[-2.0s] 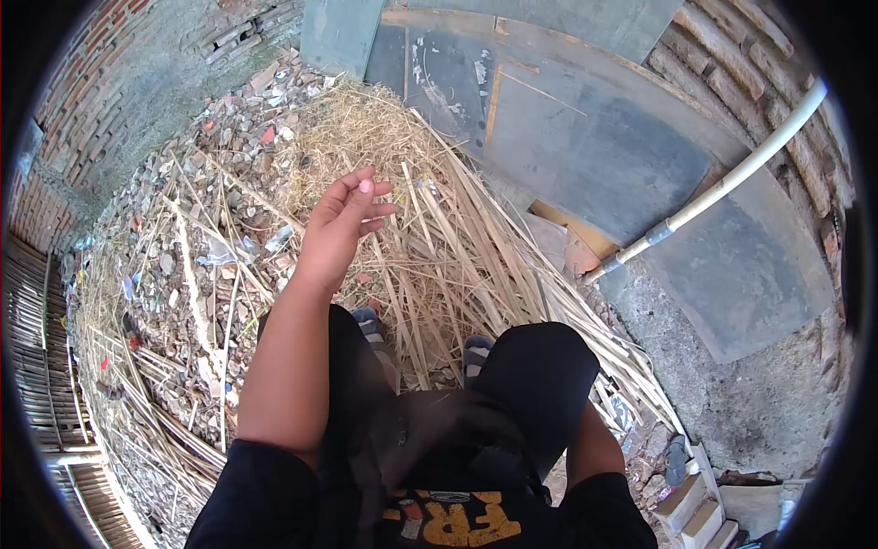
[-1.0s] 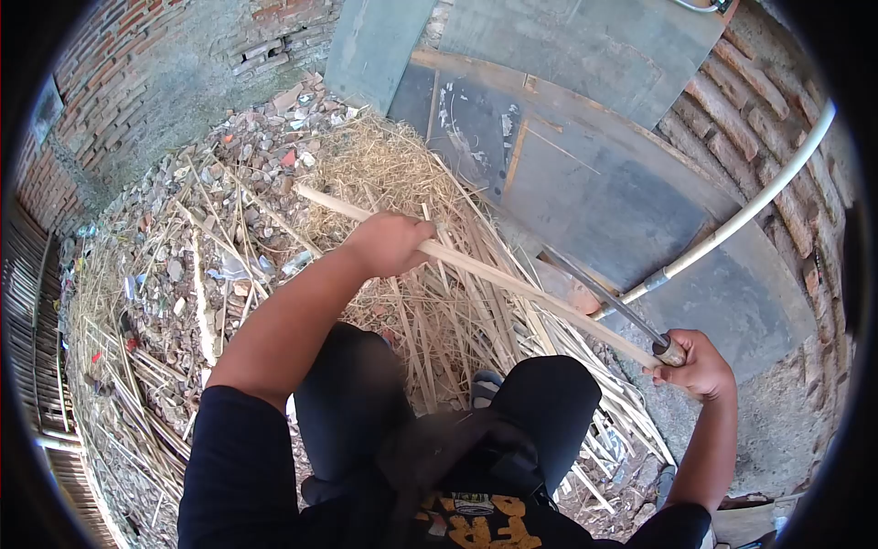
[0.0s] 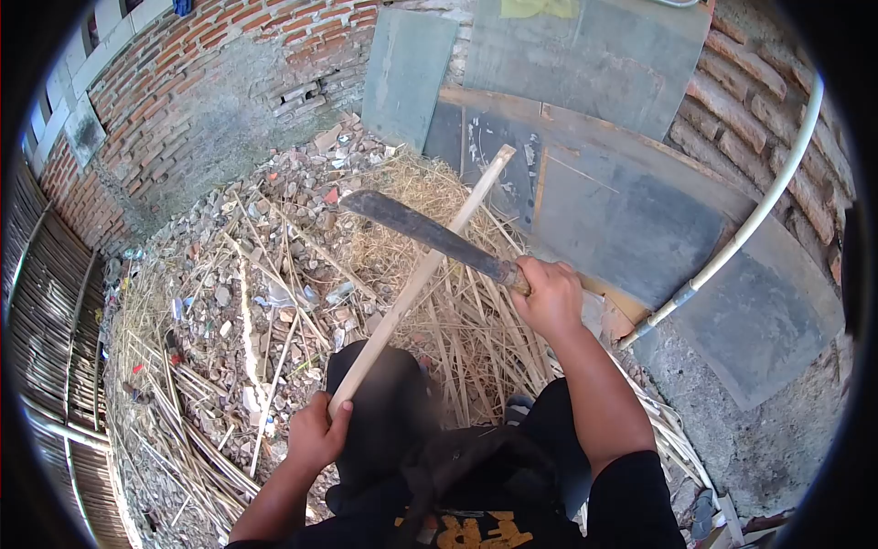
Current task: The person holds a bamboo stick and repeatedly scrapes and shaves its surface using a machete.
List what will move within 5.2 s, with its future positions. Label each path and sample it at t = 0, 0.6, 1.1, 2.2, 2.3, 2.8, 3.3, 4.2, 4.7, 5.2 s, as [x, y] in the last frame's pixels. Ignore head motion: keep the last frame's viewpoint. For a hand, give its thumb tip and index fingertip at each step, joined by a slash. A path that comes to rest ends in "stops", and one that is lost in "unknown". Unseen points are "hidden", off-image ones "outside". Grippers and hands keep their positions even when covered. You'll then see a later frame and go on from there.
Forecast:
flat bamboo strip: [403, 305] [412, 327] [418, 325] [403, 321] [405, 318] [402, 321] [406, 323] [406, 330] [401, 330] [406, 335]
machete with wooden handle: [439, 239] [420, 294] [407, 312] [463, 245] [451, 259] [425, 278] [427, 280] [449, 256] [454, 254] [437, 273]
right hand: [515, 288]/[519, 268] [487, 320]/[491, 310] [485, 324]/[489, 312] [496, 301]/[500, 290] [497, 310]/[500, 299] [485, 322]/[488, 310] [479, 325]/[485, 312] [492, 308]/[498, 292] [484, 311]/[494, 300] [478, 329]/[486, 319]

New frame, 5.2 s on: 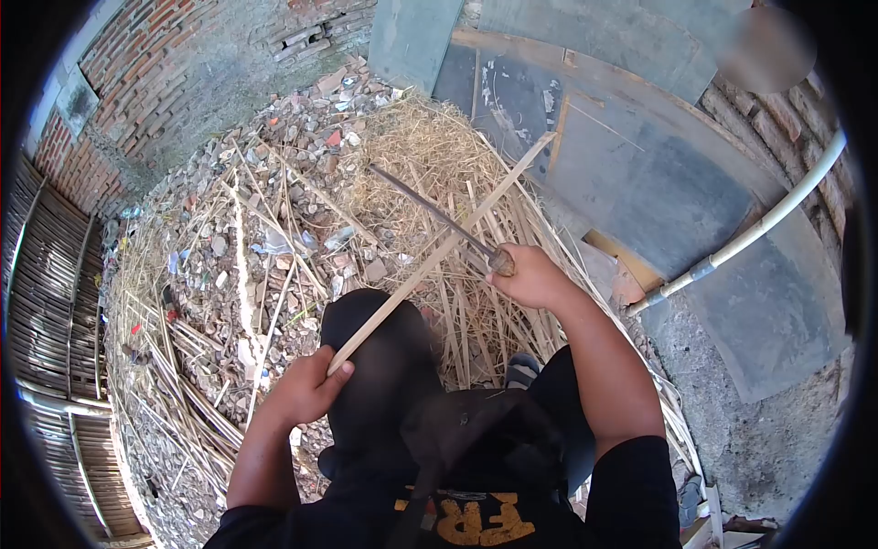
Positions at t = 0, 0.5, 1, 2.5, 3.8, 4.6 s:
machete with wooden handle: [444, 218] [447, 226] [416, 254] [414, 287] [413, 271] [408, 272]
left hand: [351, 366]/[330, 374] [354, 368]/[329, 374] [356, 368]/[328, 374] [355, 377]/[328, 377] [339, 385]/[327, 381] [342, 382]/[331, 376]
right hand: [488, 282]/[496, 273] [499, 278]/[505, 264] [484, 293]/[487, 278] [497, 304]/[496, 288] [488, 304]/[493, 290] [484, 309]/[482, 296]

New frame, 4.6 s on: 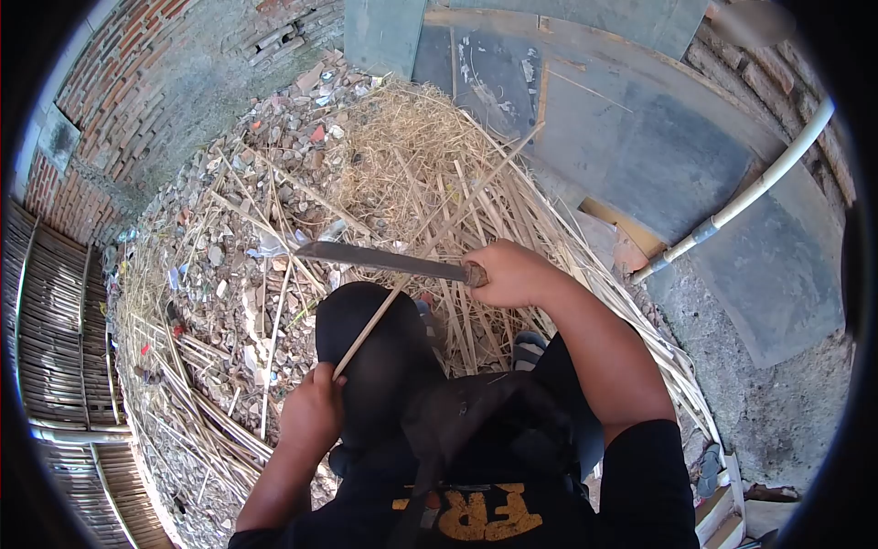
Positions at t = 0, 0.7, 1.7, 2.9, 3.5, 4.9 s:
machete with wooden handle: [394, 261] [458, 185] [407, 242] [439, 220] [416, 241] [484, 167]
right hand: [476, 291]/[474, 278] [506, 254]/[506, 244] [487, 281]/[488, 265] [497, 273]/[496, 262] [493, 281]/[490, 267] [525, 248]/[526, 237]

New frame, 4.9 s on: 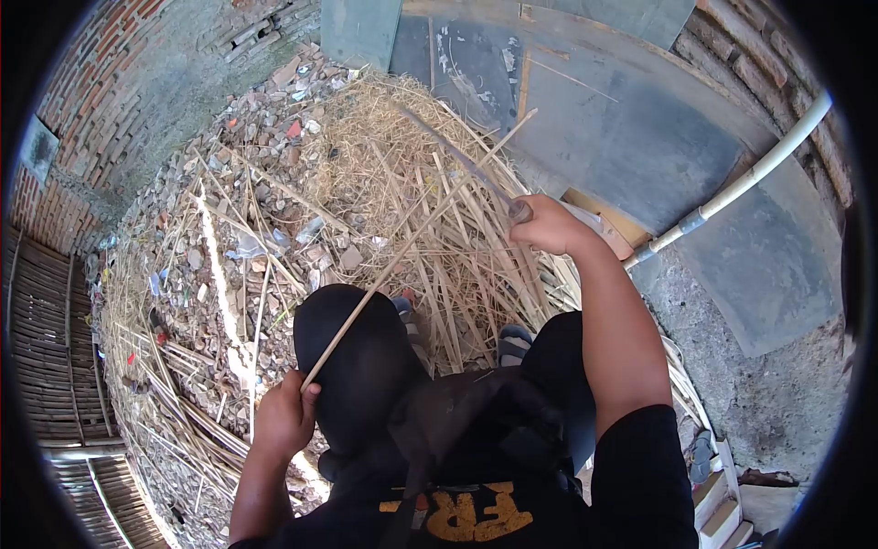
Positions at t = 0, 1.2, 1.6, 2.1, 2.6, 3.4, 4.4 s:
flat bamboo strip: [384, 276] [390, 287] [391, 295] [393, 291] [392, 296] [384, 304] [379, 308]
machete with wooden handle: [464, 161] [480, 140] [456, 153] stops
left hand: [317, 385]/[304, 388] [311, 378]/[297, 370] unknown
right hand: [508, 244]/[508, 232] [482, 231]/[476, 199] [478, 241]/[469, 221] stops

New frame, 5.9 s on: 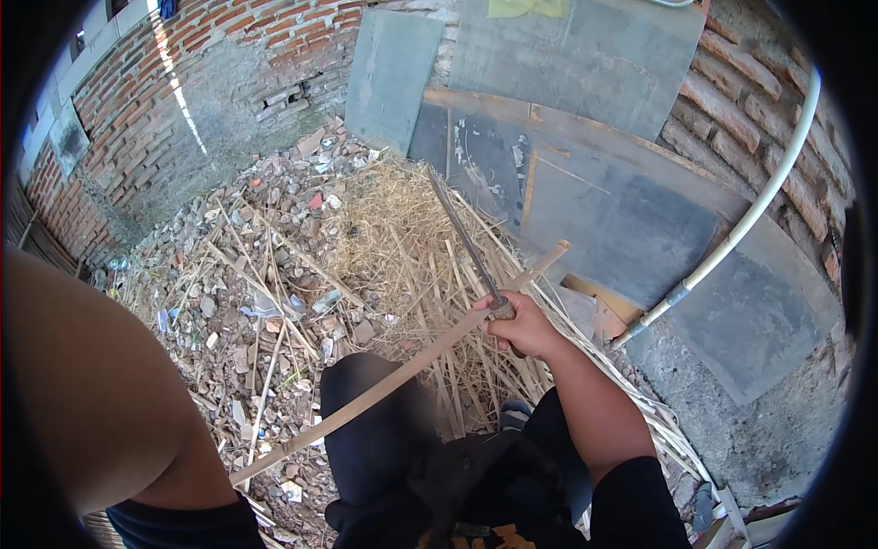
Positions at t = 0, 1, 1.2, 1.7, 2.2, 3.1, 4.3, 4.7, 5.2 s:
flat bamboo strip: [405, 373] [400, 376] [411, 369] [421, 365] [400, 342] [417, 344] [409, 353] [412, 350] [421, 338]
machete with wooden handle: [471, 248] [470, 249] [468, 246] [473, 245] [421, 319] [427, 320] [418, 326] [420, 321] [437, 300]
right hand: [485, 324]/[477, 308] [482, 326]/[476, 309] [485, 324]/[478, 308] [491, 325]/[483, 306] [500, 338]/[502, 321] [507, 343]/[504, 328] [494, 354]/[487, 343] [499, 350]/[493, 339] [506, 342]/[498, 327]

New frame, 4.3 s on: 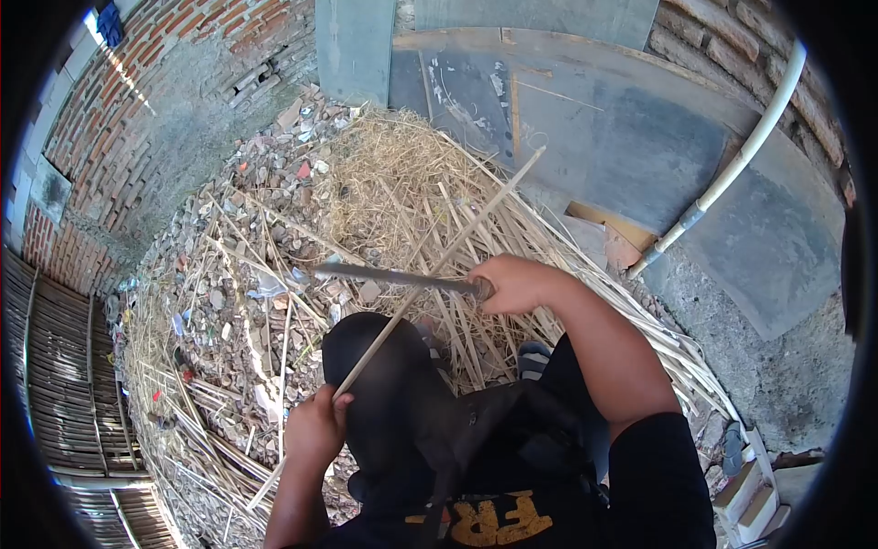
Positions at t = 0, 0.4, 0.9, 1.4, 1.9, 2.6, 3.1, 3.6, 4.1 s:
flat bamboo strip: [402, 309] [405, 305] [412, 291] [400, 291] [407, 303] [417, 292] [419, 291] [413, 294] [421, 296]
machete with wooden handle: [406, 279] [407, 273] [421, 247] [423, 245] [465, 205] [422, 283] [424, 285] [426, 273] [431, 259]
left hand: [347, 397]/[330, 399] [346, 394]/[331, 399] [343, 390]/[331, 401] [347, 403]/[329, 405] [354, 408]/[331, 407] [355, 405]/[334, 407] [350, 408]/[331, 411] [356, 419]/[337, 420] [356, 417]/[333, 418]
right hand: [492, 299]/[485, 287] [497, 293]/[490, 282] [503, 284]/[493, 268] [499, 285]/[494, 272] [517, 261]/[512, 248] [514, 278]/[505, 265] [517, 274]/[505, 259] [523, 274]/[508, 258] [523, 264]/[514, 250]

